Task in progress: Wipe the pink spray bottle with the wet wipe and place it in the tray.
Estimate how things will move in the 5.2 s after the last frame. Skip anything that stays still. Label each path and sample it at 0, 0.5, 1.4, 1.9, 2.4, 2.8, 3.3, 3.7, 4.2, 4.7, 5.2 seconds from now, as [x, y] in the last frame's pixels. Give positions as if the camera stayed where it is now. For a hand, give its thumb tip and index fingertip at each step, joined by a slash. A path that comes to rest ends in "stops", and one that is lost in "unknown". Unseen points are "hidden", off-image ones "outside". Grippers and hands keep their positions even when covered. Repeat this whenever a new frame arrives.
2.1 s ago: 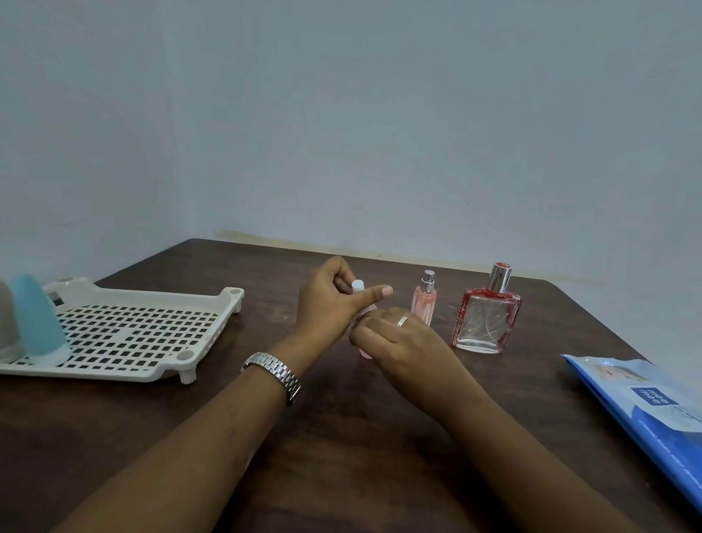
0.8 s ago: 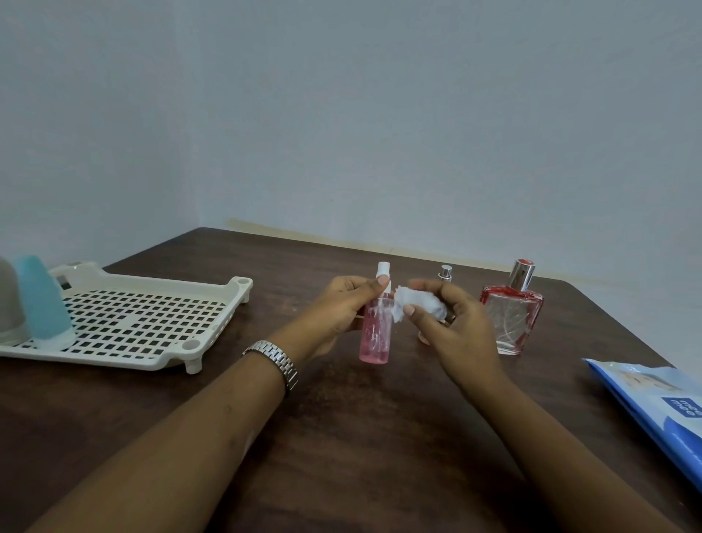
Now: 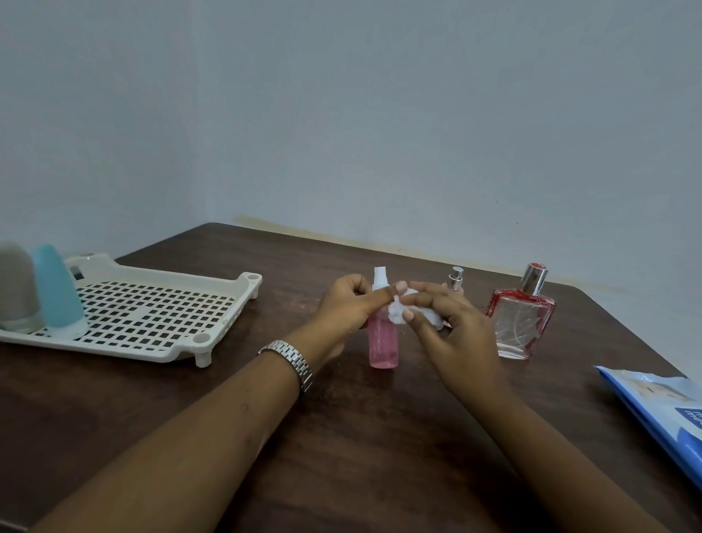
pink spray bottle with white nozzle: [382, 325] [384, 330] [371, 323] [390, 331] [371, 327] [380, 336] [373, 330] [375, 330] [374, 331] [365, 328] [381, 339]
crumpled white wet wipe: [412, 311] [399, 325] [381, 338] [405, 315] [377, 348] [384, 321] [375, 352] [382, 342] [385, 339] [375, 358] [406, 323]
left hand: [403, 284]/[375, 295] [412, 280]/[374, 296] [384, 272]/[361, 295] [406, 279]/[408, 290] [369, 272]/[382, 296] [386, 278]/[399, 302] [380, 274]/[390, 300] [398, 283]/[394, 298] [391, 281]/[391, 302] [370, 276]/[380, 297] [405, 289]/[401, 309]
right hand: [403, 308]/[400, 294] [389, 324]/[386, 312] [383, 355]/[372, 342] [404, 324]/[396, 312] [383, 356]/[365, 354] [394, 335]/[377, 332] [379, 350]/[362, 350] [383, 340]/[374, 337] [386, 345]/[371, 336] [375, 360]/[355, 358] [400, 325]/[386, 311]

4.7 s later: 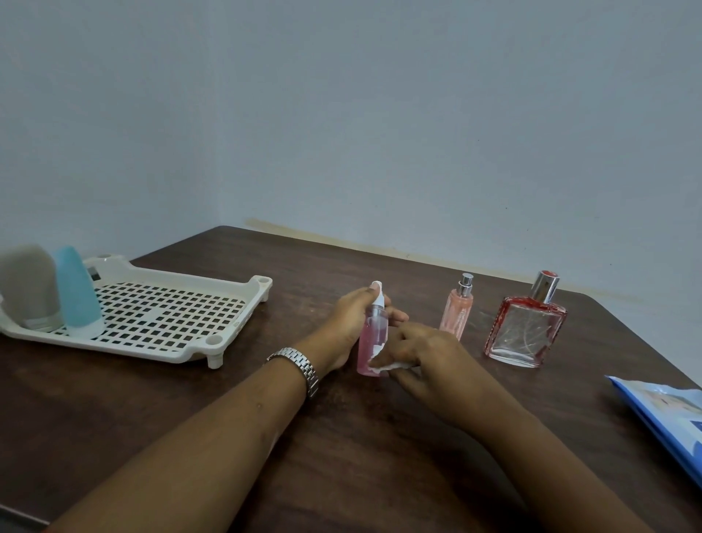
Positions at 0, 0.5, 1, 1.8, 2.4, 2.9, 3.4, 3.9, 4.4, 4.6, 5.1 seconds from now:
pink spray bottle with white nozzle: [374, 333] [390, 345] [370, 333] [382, 338] [379, 341] [381, 345] [372, 341] [379, 352] [369, 343] [380, 352] [373, 349]
crumpled white wet wipe: [384, 364] [415, 330] [392, 367] [407, 342] [401, 351] [410, 351] [396, 358] [412, 350] [398, 359] [416, 337] [399, 368]
left hand: [379, 281]/[390, 303] [415, 295]/[410, 315] [384, 286]/[390, 307] [395, 284]/[393, 311] [384, 290]/[398, 307] [383, 294]/[403, 309] [397, 294]/[393, 307] [389, 302]/[404, 315] [404, 298]/[395, 314] [406, 302]/[410, 321] [386, 304]/[401, 307]
right hand: [384, 366]/[364, 363] [409, 331]/[396, 317] [384, 370]/[363, 363] [394, 345]/[384, 336] [394, 351]/[375, 345] [391, 353]/[381, 343] [383, 359]/[367, 354] [386, 350]/[379, 339] [377, 363]/[370, 358] [398, 340]/[391, 331] [376, 371]/[374, 365]

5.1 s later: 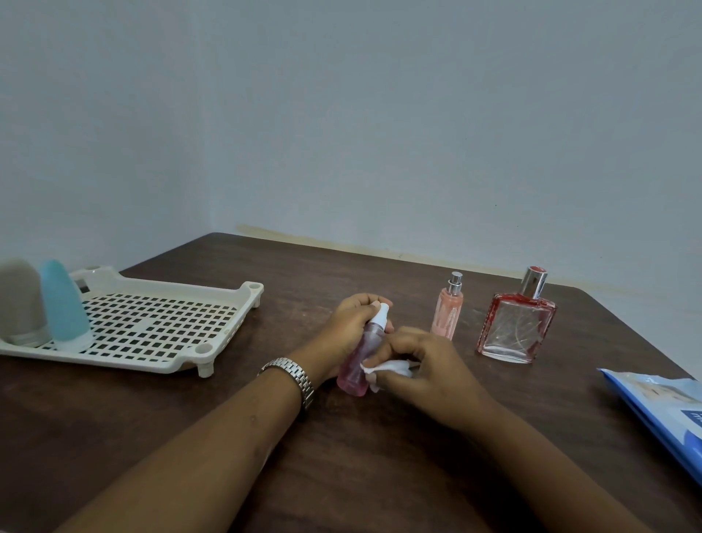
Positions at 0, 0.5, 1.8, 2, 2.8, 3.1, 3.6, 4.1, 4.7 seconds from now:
pink spray bottle with white nozzle: [365, 351] [364, 348] [354, 316] [388, 333] [392, 342] [395, 337] [418, 305] [379, 292] [377, 307]
crumpled white wet wipe: [391, 369] [388, 372] [396, 339] [418, 324] [416, 319] [423, 320] [413, 330] [446, 304] [437, 314]
left hand: [377, 305]/[392, 308] [371, 303]/[387, 304] [349, 266]/[369, 276] [386, 279]/[418, 292] [400, 285]/[401, 302] [393, 275]/[408, 288] [379, 258]/[432, 283] [345, 257]/[357, 274] [354, 290]/[363, 296]
right hand: [368, 373]/[365, 368] [363, 380]/[363, 376] [377, 338]/[374, 333] [400, 320]/[397, 316] [405, 313]/[391, 306] [408, 313]/[401, 307] [421, 303]/[398, 292] [455, 291]/[454, 271] [415, 311]/[415, 302]

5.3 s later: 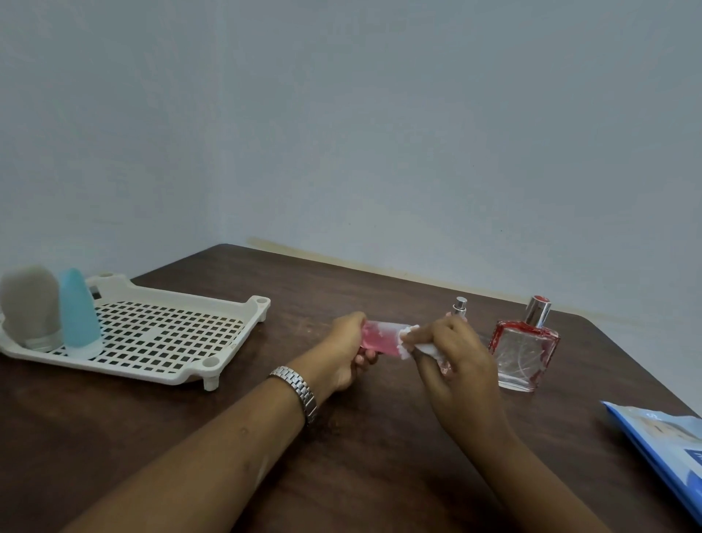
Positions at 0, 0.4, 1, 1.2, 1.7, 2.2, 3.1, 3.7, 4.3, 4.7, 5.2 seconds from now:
pink spray bottle with white nozzle: [378, 336] [386, 322] [383, 321] [384, 324] [387, 321] [375, 314] [388, 351] [397, 356] [397, 355] [372, 344] [396, 366]
crumpled white wet wipe: [421, 345] [424, 354] [431, 337] [438, 339] [441, 336] [442, 330] [432, 331] [431, 352] [422, 363] [417, 370] [409, 357]
left hand: [361, 321]/[375, 335] [354, 289]/[352, 288] [348, 297]/[343, 299] [352, 310]/[350, 309] [353, 305]/[347, 299] [346, 276]/[333, 267] [403, 304]/[389, 290] [403, 297]/[425, 310] [411, 303]/[414, 316] [363, 305]/[371, 310] [398, 330]/[396, 331]
right hand: [414, 342]/[406, 340] [429, 339]/[420, 347] [402, 344]/[425, 308] [415, 338]/[426, 312] [418, 332]/[428, 308] [434, 324]/[432, 316] [443, 329]/[440, 317] [404, 355]/[407, 332] [410, 360]/[396, 337] [405, 370]/[391, 361] [411, 357]/[398, 344]

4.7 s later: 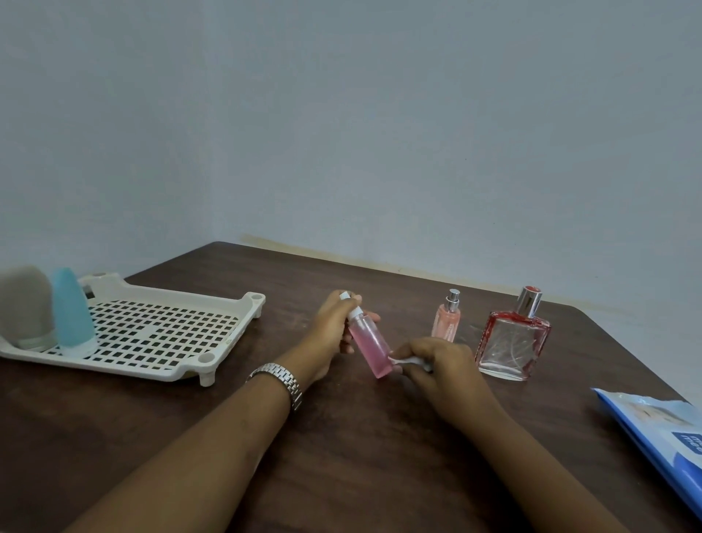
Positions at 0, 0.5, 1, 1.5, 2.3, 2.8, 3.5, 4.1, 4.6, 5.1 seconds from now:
pink spray bottle with white nozzle: [366, 337] [391, 359] [368, 347] [390, 365] [359, 327] [361, 323] [317, 321] [146, 303] [118, 324] [118, 321]
crumpled white wet wipe: [411, 362] [403, 349] [411, 348] [419, 348] [401, 361] [421, 348] [392, 358] [276, 333] [249, 324] [253, 326]
left hand: [357, 299]/[365, 304] [392, 322]/[390, 324] [365, 313]/[362, 315] [391, 330]/[392, 330] [353, 292]/[380, 307] [358, 287]/[350, 289] [324, 304]/[313, 287] [160, 274]/[140, 265] [142, 296]/[116, 289] [129, 292]/[111, 270]
right hand: [399, 362]/[386, 353] [406, 349]/[392, 336] [392, 372]/[365, 373] [401, 348]/[397, 339] [406, 359]/[399, 352] [426, 330]/[410, 327] [371, 373]/[376, 341] [263, 339]/[264, 321] [244, 329]/[232, 322] [251, 329]/[245, 329]

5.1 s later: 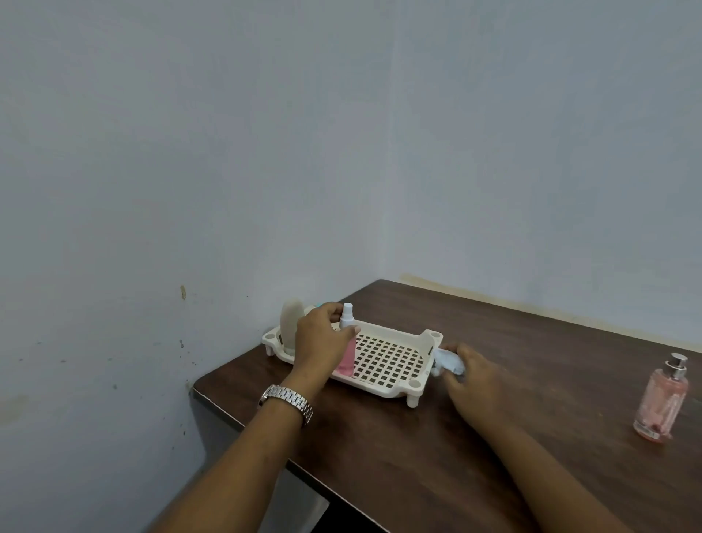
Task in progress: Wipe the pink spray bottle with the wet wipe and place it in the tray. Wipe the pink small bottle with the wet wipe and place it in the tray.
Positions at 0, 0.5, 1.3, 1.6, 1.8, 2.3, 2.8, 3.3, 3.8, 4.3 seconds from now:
crumpled white wet wipe: [448, 363] [448, 364] [563, 396] [622, 413] outside outside outside [641, 370] [637, 365] [635, 381]
small pink perfume bottle with silver top: [661, 400] [661, 400] [661, 400] [661, 400] [661, 400] [664, 402] [604, 409] [595, 420] [597, 404] [598, 418]
left hand: [358, 324]/[344, 307] [352, 323]/[341, 304] [540, 399]/[541, 353] [630, 413]/[629, 370] [664, 420]/[649, 368] [679, 360]/[685, 343] [608, 364]/[618, 356] [631, 380]/[619, 353] [605, 366]/[612, 358] [595, 362]/[626, 358]
right hand: [445, 365]/[441, 365] [442, 367]/[437, 358] [496, 383]/[493, 380] [612, 425]/[603, 399] outside outside outside [641, 374]/[644, 351] [637, 380]/[648, 379] [622, 390]/[635, 364]

